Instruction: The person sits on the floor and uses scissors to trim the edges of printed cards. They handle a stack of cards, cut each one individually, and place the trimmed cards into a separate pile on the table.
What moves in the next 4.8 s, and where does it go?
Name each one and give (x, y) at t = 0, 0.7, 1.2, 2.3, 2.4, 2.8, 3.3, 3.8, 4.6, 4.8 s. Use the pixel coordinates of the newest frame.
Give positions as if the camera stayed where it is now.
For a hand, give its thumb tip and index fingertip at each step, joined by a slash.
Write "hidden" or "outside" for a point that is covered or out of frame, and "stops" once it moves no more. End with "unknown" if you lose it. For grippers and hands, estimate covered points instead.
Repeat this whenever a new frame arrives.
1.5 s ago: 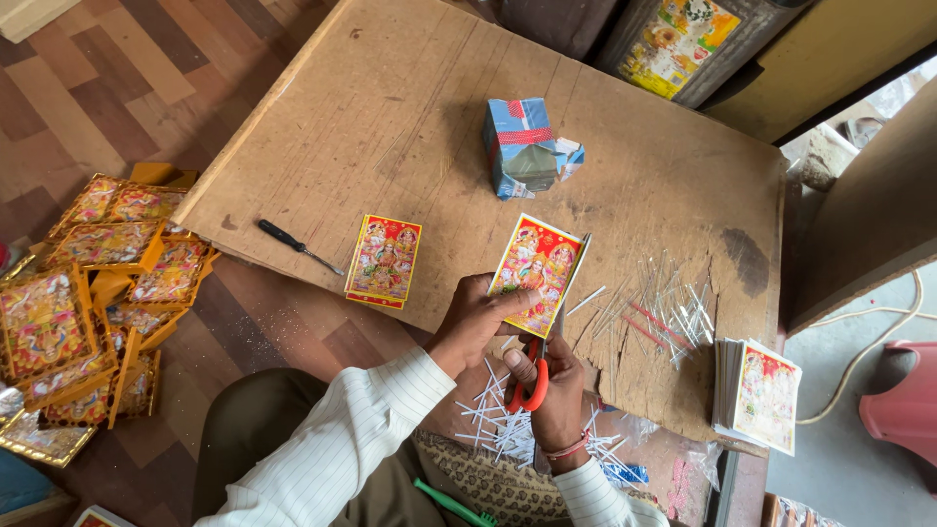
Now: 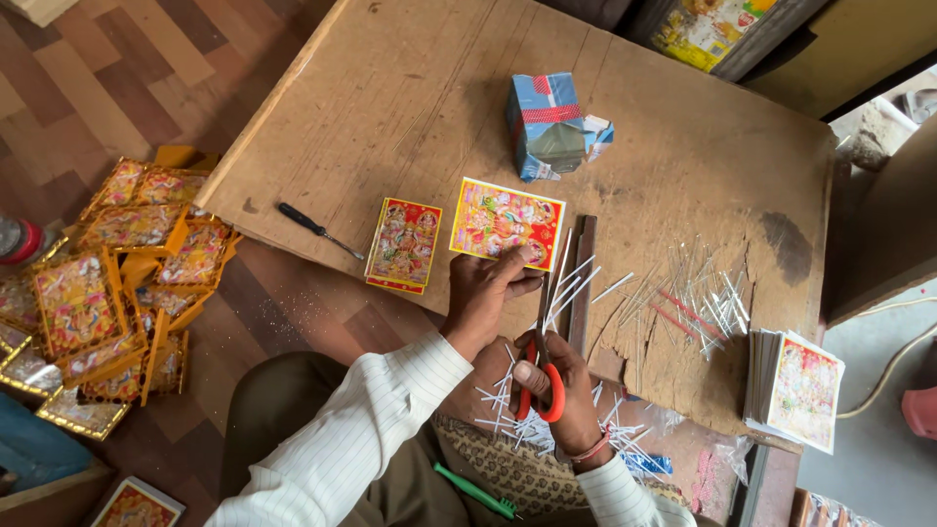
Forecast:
orange-handled scissors: (545, 331) (550, 323) (550, 323) (617, 309) (637, 308) (611, 309) (546, 329) stops
red and yellow printed deity card: (507, 224) (515, 231) (516, 231) (551, 262) (558, 281) (557, 264) (526, 227) stops
left hand: (525, 252)/(529, 249) (531, 257)/(534, 253) (531, 259)/(534, 254) (553, 298)/(557, 290) (551, 313)/(557, 307) (557, 282)/(563, 278) (527, 246)/(530, 237) stops
right hand: (516, 365)/(518, 350) (514, 359)/(526, 348) (513, 359)/(525, 347) (573, 329)/(581, 322) (588, 324)/(598, 313) (563, 331)/(574, 319) (517, 373)/(521, 343) (513, 372)/(521, 349) (506, 368)/(521, 348) (504, 369)/(521, 352)

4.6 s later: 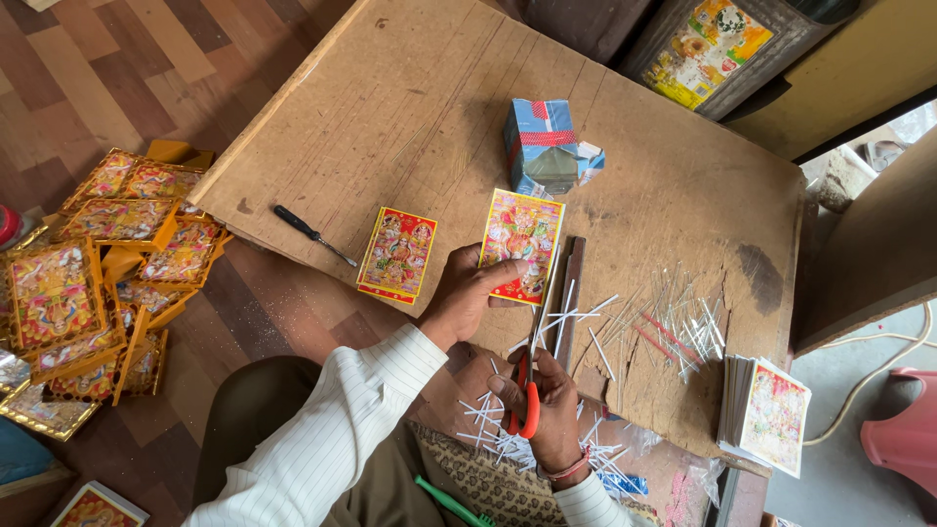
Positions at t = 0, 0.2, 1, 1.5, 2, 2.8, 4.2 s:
orange-handled scissors: (534, 343) (535, 341) (559, 343) (560, 344) (559, 343) (683, 336) (587, 334)
red and yellow printed deity card: (521, 247) (522, 246) (549, 277) (548, 278) (548, 279) (406, 250) hidden
left hand: (521, 263)/(523, 257) (520, 264)/(523, 257) (544, 296)/(553, 288) (544, 298)/(550, 291) (543, 296)/(550, 288) (408, 258)/(370, 218) (605, 321)/(605, 321)
right hand: (492, 382)/(507, 363) (490, 383)/(507, 366) (518, 368)/(528, 355) (518, 366)/(531, 354) (514, 367)/(531, 354) (642, 338)/(646, 331) outside

